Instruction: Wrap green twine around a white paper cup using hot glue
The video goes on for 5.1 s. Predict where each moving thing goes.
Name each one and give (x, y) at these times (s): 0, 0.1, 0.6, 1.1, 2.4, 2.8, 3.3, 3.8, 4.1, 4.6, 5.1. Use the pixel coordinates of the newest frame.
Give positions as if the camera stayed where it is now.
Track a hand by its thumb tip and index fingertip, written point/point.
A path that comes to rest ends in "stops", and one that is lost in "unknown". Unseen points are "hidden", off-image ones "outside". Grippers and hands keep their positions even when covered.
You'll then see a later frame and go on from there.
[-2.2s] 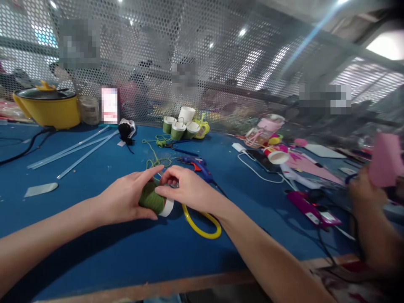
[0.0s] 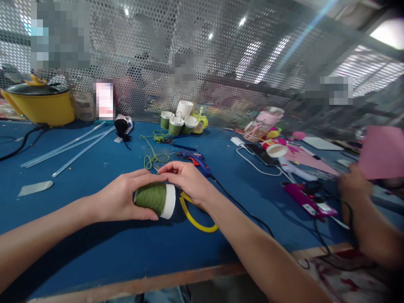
white paper cup wrapped in green twine: (155, 199) (155, 200) (154, 200) (147, 180) (148, 182) (151, 182) (151, 182) (152, 176) (148, 177) (144, 178) (144, 178)
green twine strand: (152, 160) (152, 160) (152, 161) (150, 156) (148, 155) (149, 155) (150, 154) (149, 149) (149, 151) (149, 157) (149, 157)
left hand: (156, 214)/(168, 179) (156, 213)/(167, 179) (157, 211)/(163, 185) (155, 173)/(151, 168) (154, 174)/(153, 169) (155, 192)/(158, 170) (157, 195)/(160, 165) (156, 189)/(159, 163) (156, 171)/(155, 165) (151, 168)/(149, 166) (147, 168)/(146, 167)
right hand: (159, 177)/(158, 173) (159, 177)/(158, 173) (156, 179)/(156, 175) (155, 178)/(157, 165) (159, 171)/(157, 158) (162, 171)/(161, 158) (161, 177)/(159, 160) (161, 177)/(159, 160) (157, 178)/(155, 162) (163, 170)/(161, 157) (194, 161)/(196, 160)

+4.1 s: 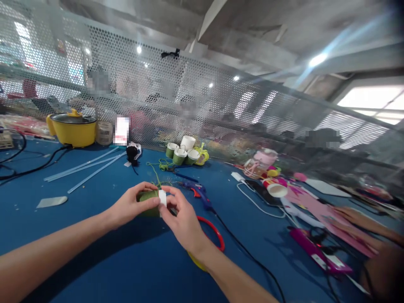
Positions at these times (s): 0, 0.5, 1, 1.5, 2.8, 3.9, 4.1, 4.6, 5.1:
white paper cup wrapped in green twine: (152, 202) (148, 203) (148, 202) (146, 204) stops
blue hot glue gun: (198, 190) (198, 190) (195, 188) (198, 180) (183, 208) (185, 204) (185, 208) stops
left hand: (160, 197)/(159, 191) (156, 194)/(153, 192) (152, 193)/(151, 192) (150, 194)/(149, 193) (149, 192)/(147, 194) stops
right hand: (160, 204)/(160, 189) (166, 196)/(165, 185) (194, 192)/(196, 191) (196, 192)/(195, 190) (176, 215)/(184, 223) (178, 212)/(185, 220) (178, 216)/(185, 224) stops

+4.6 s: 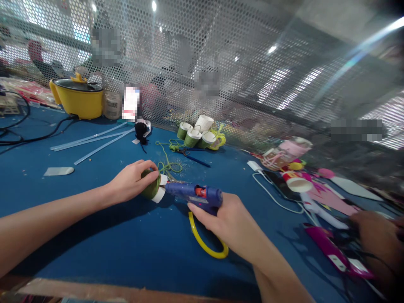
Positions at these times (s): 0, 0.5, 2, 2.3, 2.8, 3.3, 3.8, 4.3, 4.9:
blue hot glue gun: (200, 195) (199, 196) (202, 184) (203, 189) (201, 195) (202, 193) (200, 184) (199, 178) (210, 171)
right hand: (191, 202)/(201, 212) (191, 204)/(199, 214) (192, 193)/(205, 208) (193, 198)/(203, 211) (192, 204)/(198, 211) (193, 201)/(199, 212) (190, 192)/(203, 207) (189, 188)/(200, 200) (205, 173)/(209, 182)

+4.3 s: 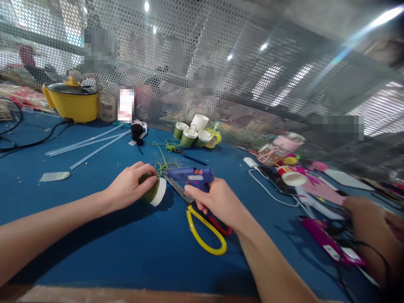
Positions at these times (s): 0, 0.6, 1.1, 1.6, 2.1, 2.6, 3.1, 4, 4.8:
white paper cup wrapped in green twine: (153, 189) (154, 190) (159, 196) (162, 201) (158, 203) (158, 208) (162, 212) (163, 209) (159, 200)
blue hot glue gun: (194, 177) (206, 169) (209, 174) stops
green twine strand: (163, 165) (163, 165) (163, 165) (167, 168) (173, 171) (173, 171) (170, 171) (168, 169) (165, 168)
left hand: (155, 175)/(156, 177) (156, 178)/(157, 179) (159, 192)/(166, 188) (161, 201)/(168, 197) (162, 187)/(163, 188) (164, 191)/(164, 195) (164, 197)/(169, 196) (161, 199)/(169, 194) (161, 181)/(164, 185)
right hand: (186, 187)/(197, 198) (202, 171)/(206, 180) (169, 167)/(160, 185) (165, 184)/(166, 184) (183, 167)/(187, 172) (180, 166)/(185, 172) (173, 171)/(179, 177) (164, 180)/(171, 185) (162, 179)/(169, 185)

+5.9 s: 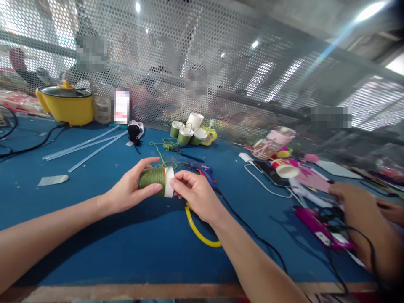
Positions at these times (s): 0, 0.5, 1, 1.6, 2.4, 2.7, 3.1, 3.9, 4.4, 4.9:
white paper cup wrapped in green twine: (157, 182) (160, 187) (161, 192) (165, 207) (159, 186) (157, 187) (154, 184) (155, 183) (158, 187) (158, 187)
blue hot glue gun: (204, 171) (204, 171) (204, 171) (204, 165) (204, 160) (204, 171) (205, 184) (206, 185) (206, 181) (207, 180)
green twine strand: (163, 162) (166, 165) (165, 166) (162, 172) (165, 164) stops
left hand: (159, 185)/(159, 160) (162, 197)/(166, 168) (162, 197)/(167, 169) (165, 214)/(173, 192) (161, 195)/(163, 172) (160, 190)/(160, 175) (159, 188)/(158, 173) (158, 190)/(159, 171) (159, 196)/(163, 174) (159, 196)/(164, 175)
right hand: (168, 180)/(171, 186) (177, 167)/(170, 175) (175, 184)/(175, 184) (165, 165)/(154, 163) (204, 174)/(204, 170) (198, 185)/(197, 187) (194, 195)/(205, 205) (196, 195)/(206, 205) (196, 191)/(208, 202) (197, 191)/(205, 200)

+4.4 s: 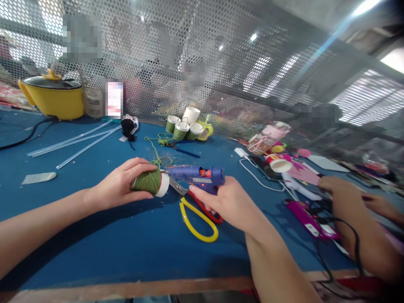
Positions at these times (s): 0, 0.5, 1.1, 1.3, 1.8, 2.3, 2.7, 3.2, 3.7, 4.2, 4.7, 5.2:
blue hot glue gun: (200, 177) (201, 176) (201, 178) (201, 179) (200, 182) (198, 184) (201, 180) (199, 177) (200, 173) (208, 159) (198, 163) (206, 157)
right hand: (190, 186)/(202, 197) (191, 186)/(199, 196) (191, 187)/(195, 193) (191, 189)/(193, 194) (191, 192)/(200, 201) (190, 195)/(195, 203) (190, 188)/(196, 197) (191, 187)/(202, 201) (191, 186)/(200, 197) (201, 166)/(202, 172) (192, 171)/(198, 180) (201, 160)/(204, 172)

